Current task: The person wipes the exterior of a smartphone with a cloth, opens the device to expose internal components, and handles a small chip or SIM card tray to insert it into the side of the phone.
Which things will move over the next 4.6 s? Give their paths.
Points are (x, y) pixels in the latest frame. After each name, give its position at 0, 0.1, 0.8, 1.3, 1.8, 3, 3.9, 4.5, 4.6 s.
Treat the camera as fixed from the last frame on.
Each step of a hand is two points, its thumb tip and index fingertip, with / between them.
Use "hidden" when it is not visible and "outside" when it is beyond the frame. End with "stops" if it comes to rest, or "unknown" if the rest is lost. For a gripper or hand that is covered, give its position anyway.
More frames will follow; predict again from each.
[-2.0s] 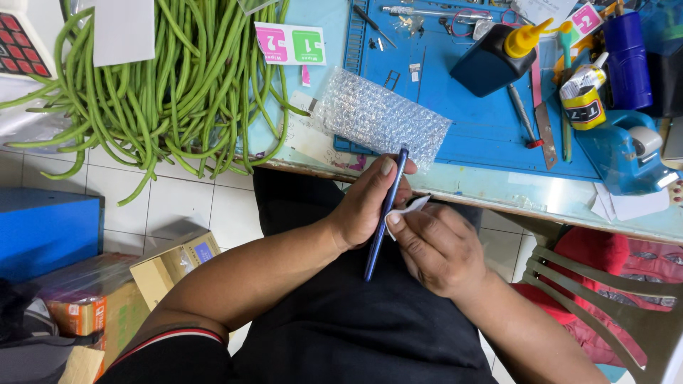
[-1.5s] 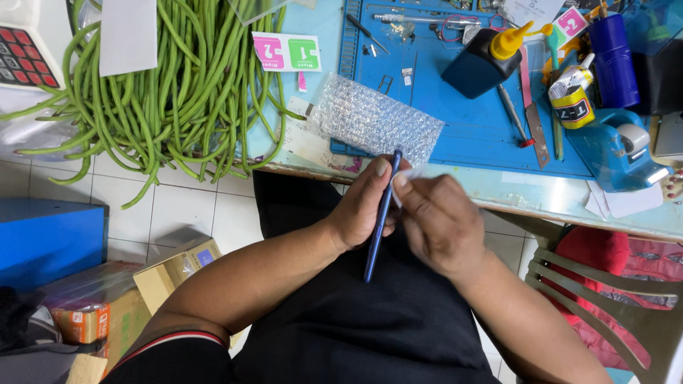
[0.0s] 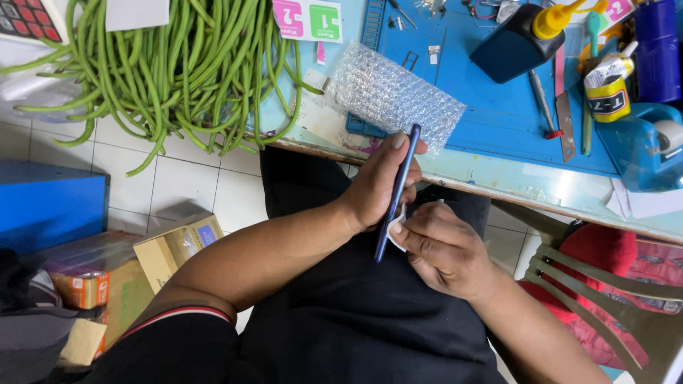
blue smartphone: (397, 193) (399, 193) (402, 146) (410, 151) (407, 152) (418, 153) (406, 180) (414, 110) (406, 106)
small white cleaning cloth: (398, 230) (399, 224) (401, 193) (424, 156) (396, 209) (387, 198) (466, 110) (388, 208) (407, 213)
left hand: (398, 138)/(423, 153) (401, 137)/(427, 154) (401, 76)/(426, 107) (413, 82)/(442, 120) (415, 82)/(441, 129) (424, 90)/(454, 139) (432, 111)/(441, 162) (402, 31)/(454, 83) (387, 22)/(461, 73)
right hand: (400, 241)/(388, 227) (399, 235)/(389, 225) (413, 206)/(399, 182) (419, 191)/(410, 169) (395, 230)/(387, 213) (398, 223)/(389, 203) (457, 151)/(460, 115) (400, 231)/(390, 210) (419, 225)/(410, 210)

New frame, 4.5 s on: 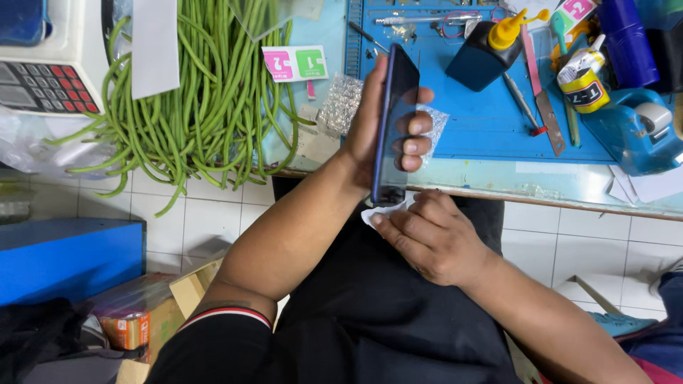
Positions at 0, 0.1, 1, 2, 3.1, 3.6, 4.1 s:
blue smartphone: (396, 125) (386, 121) (367, 119) (372, 94) (370, 137) (370, 110) (387, 109)
small white cleaning cloth: (380, 215) (399, 219) (430, 171) (423, 152) hidden (458, 148) (521, 159)
left hand: (375, 58)/(429, 96) (359, 52)/(430, 87) (282, 97)/(386, 40) (301, 95)/(332, 42) (289, 116)/(342, 88) (337, 101)/(334, 76) (359, 106)/(316, 66)
right hand: (395, 237)/(380, 216) (413, 231)/(400, 216) (441, 166)/(431, 157) (446, 153)/(432, 129) (418, 168)/(433, 156) (453, 149)/(458, 127) (529, 154)/(530, 145)

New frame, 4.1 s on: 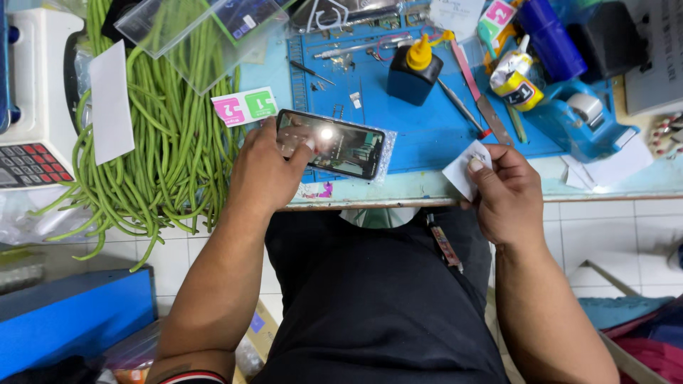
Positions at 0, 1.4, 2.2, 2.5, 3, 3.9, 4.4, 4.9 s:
blue smartphone: (331, 144) (347, 166) (347, 166) (347, 166) (347, 166) (347, 166) (346, 154) (337, 152)
small white cleaning cloth: (467, 169) (477, 143) (489, 142) (486, 142) (485, 140) (462, 147) (402, 142) (400, 155)
black bottle with yellow nozzle: (414, 73) (435, 101) (422, 89) (422, 81) stops
left hand: (309, 144)/(267, 115) (427, 103)/(445, 95) (424, 114)/(421, 65) (365, 84)/(359, 51) (356, 103)/(348, 86) (361, 112)/(350, 91) (366, 195)/(379, 129) (366, 191)/(383, 134)
right hand: (472, 164)/(473, 155) (488, 151)/(474, 149) (500, 150)/(483, 147) (498, 151)/(486, 148) (497, 149)/(484, 143) (469, 157)/(468, 161) (418, 162)/(403, 142) (414, 186)/(397, 164)

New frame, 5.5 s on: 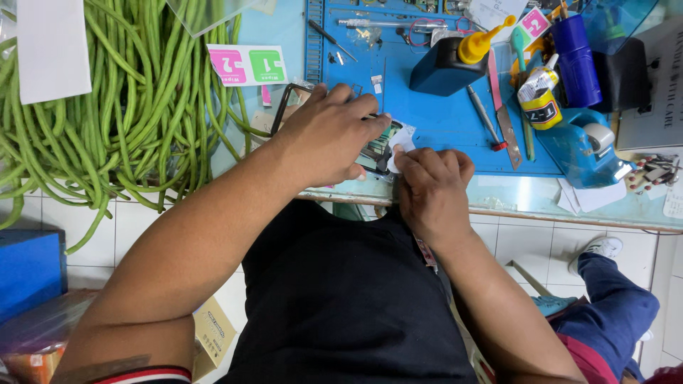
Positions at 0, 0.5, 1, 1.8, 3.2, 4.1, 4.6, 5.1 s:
small white cleaning cloth: (401, 145) (407, 121) (407, 150) (403, 169) (404, 174) (441, 156) (369, 192) (430, 160)
left hand: (357, 178)/(386, 119) (356, 180)/(386, 119) (357, 181)/(385, 121) (359, 180)/(384, 119) (329, 151)/(384, 115) (320, 149)/(378, 109) (316, 148)/(377, 105) (325, 165)/(377, 103)
right hand: (406, 180)/(395, 153) (414, 141)/(409, 135) (410, 176)/(405, 165) (402, 197)/(393, 171) (414, 195)/(395, 173) (447, 174)/(447, 161) (382, 222)/(372, 200) (448, 175)/(445, 162)

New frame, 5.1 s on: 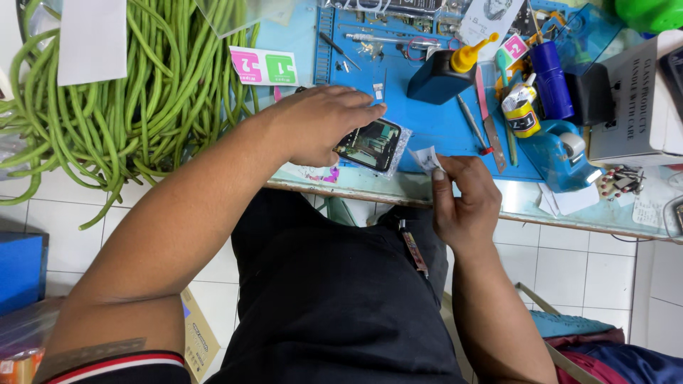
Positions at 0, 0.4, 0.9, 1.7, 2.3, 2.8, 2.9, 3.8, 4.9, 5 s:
small white cleaning cloth: (426, 160) (446, 156) (446, 156) (446, 156) (446, 156) (446, 156) (446, 156) (446, 156) (439, 167) (423, 167)
left hand: (330, 159)/(383, 105) (329, 160)/(381, 97) (328, 163)/(378, 105) (331, 160)/(385, 102) (315, 161)/(327, 114) (282, 260)/(273, 245) (292, 242)/(283, 232) (298, 216)/(298, 197) (298, 169)/(301, 154) (298, 167)/(301, 155)
right hand: (442, 172)/(440, 160) (496, 177)/(518, 150) (454, 265)/(454, 254) (445, 259)/(443, 253) (448, 260)/(429, 259) (444, 250)/(435, 247) (442, 250)/(436, 248) (451, 247)/(449, 248) (447, 184)/(435, 168) (440, 181)/(432, 167)

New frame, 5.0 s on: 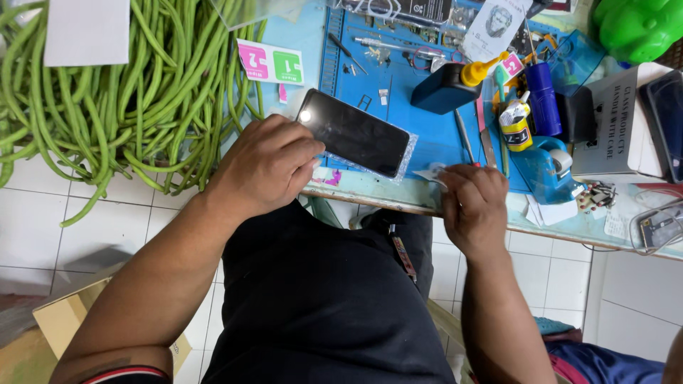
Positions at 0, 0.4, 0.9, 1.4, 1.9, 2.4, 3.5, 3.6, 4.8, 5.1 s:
blue smartphone: (353, 133) (353, 133) (354, 135) (356, 135) (350, 133) (351, 140) (362, 147) (373, 148) (362, 148) (359, 148)
small white cleaning cloth: (432, 174) (396, 166) (382, 155) (381, 156) (377, 147) (404, 149) (355, 129) (343, 134) (348, 150) (358, 155)
left hand: (313, 165)/(319, 152) (314, 163)/(322, 155) (327, 162)/(340, 102) (329, 161)/(341, 95) (329, 166)/(336, 88) (332, 171)/(331, 85) (326, 174)/(334, 84) (323, 173)/(336, 87) (319, 170)/(338, 95) (322, 176)/(337, 98)
right hand: (449, 190)/(445, 176) (397, 187)/(390, 166) (368, 195)/(367, 155) (355, 205)/(368, 158) (345, 199)/(362, 146) (359, 194)/(381, 143) (325, 185)/(336, 131) (317, 191)/(320, 142) (329, 197)/(320, 155) (349, 199)/(336, 163)

